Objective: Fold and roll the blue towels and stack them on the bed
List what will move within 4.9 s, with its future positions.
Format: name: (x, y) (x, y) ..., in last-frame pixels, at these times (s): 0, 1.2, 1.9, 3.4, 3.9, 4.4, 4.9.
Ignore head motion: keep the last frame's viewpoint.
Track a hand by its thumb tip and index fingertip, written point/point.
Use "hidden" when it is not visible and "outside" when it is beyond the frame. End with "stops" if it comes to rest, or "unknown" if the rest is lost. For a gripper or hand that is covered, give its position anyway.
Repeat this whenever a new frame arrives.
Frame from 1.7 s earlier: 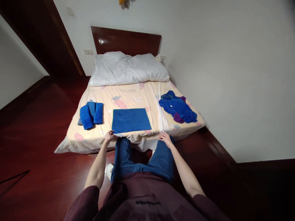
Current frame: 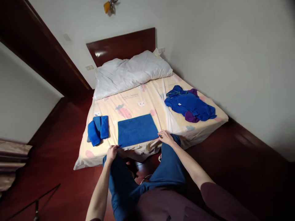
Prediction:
left hand: (117, 147)/(120, 146) (118, 144)/(118, 145) (119, 143)/(118, 144) (119, 143)/(118, 145) (119, 143)/(118, 143) (125, 148)/(127, 141) (124, 146)/(127, 138)
right hand: (160, 136)/(157, 136) (160, 135)/(160, 136) (159, 134)/(163, 137) (159, 133)/(159, 135) (160, 134)/(159, 134) (158, 141)/(151, 137) (154, 138)/(151, 134)

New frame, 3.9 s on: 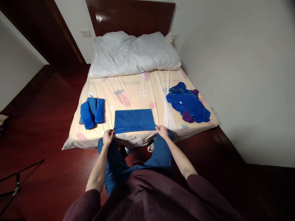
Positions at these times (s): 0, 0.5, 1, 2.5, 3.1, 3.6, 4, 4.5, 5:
left hand: (114, 130)/(113, 130) (120, 136)/(123, 130) (119, 134)/(123, 127) (114, 131)/(113, 134) (115, 131)/(114, 133) (113, 133)/(114, 130) (119, 136)/(120, 129) (116, 133)/(119, 128) (113, 138)/(116, 132)
right hand: (156, 127)/(156, 128) (153, 134)/(148, 130) (150, 131)/(147, 126) (155, 126)/(156, 129) (155, 126)/(155, 129) (158, 129)/(157, 125) (152, 132)/(149, 126) (154, 128)/(150, 124) (156, 130)/(152, 127)

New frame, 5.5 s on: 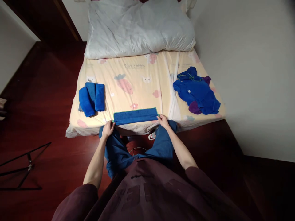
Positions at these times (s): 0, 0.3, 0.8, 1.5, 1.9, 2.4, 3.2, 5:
left hand: (115, 123)/(114, 121) (115, 123)/(114, 121) (115, 122)/(114, 121) (121, 127)/(123, 120) (118, 126)/(121, 119) (116, 128)/(121, 122) (115, 118)/(114, 117) (121, 115)/(119, 120)
right hand: (157, 116)/(159, 119) (156, 115)/(157, 118) (157, 115)/(158, 118) (153, 120)/(150, 115) (155, 120)/(151, 115) (158, 121)/(152, 118) (154, 112)/(158, 115) (150, 117)/(147, 113)

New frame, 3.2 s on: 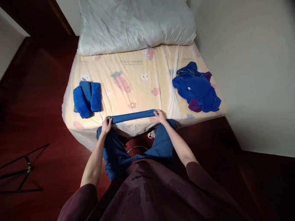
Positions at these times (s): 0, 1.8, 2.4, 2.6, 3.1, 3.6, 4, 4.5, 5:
blue towel with green trim: (132, 116) (133, 116) (129, 105) (126, 100) (99, 93) (94, 98) (94, 100) (97, 105) (93, 101)
left hand: (112, 119)/(111, 117) (119, 115)/(116, 120) (114, 98)/(113, 96) (113, 91)/(113, 86) (70, 80)/(73, 78) (68, 88)/(71, 86) (71, 92)/(72, 90) (76, 98)/(76, 97) (72, 98)/(55, 88)
right hand: (153, 111)/(156, 114) (148, 116)/(146, 112) (144, 116)/(143, 114) (136, 115)/(136, 112) (100, 112)/(99, 108) (94, 115)/(95, 111) (95, 116)/(97, 112) (98, 117)/(99, 116) (100, 115)/(102, 103)

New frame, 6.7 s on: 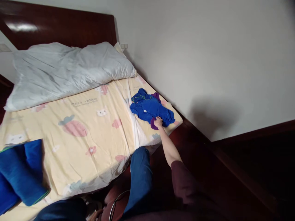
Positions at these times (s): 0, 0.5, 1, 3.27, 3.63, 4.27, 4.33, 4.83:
long bright blue towel: (153, 112) (149, 113) (96, 183) outside outside (82, 135) (71, 145) (93, 181)
right hand: (156, 120)/(155, 117) (137, 121)/(134, 121) outside (128, 219)/(127, 219) (133, 165)/(133, 159) (147, 117)/(147, 112) (149, 122)/(149, 117) (156, 128)/(155, 124)

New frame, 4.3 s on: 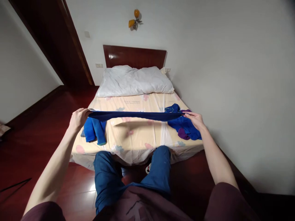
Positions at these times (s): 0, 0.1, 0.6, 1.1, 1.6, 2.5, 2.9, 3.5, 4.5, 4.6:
long bright blue towel: (136, 115) (136, 116) (139, 140) (141, 115) (140, 122) (142, 131) stops
right hand: (184, 114)/(184, 113) (185, 118)/(184, 117) (188, 126)/(188, 124) (181, 106)/(179, 106) (175, 128)/(173, 127) (177, 142)/(175, 142) (177, 144)/(174, 139) (151, 125)/(151, 120) (143, 133)/(143, 128) (146, 132)/(147, 128)

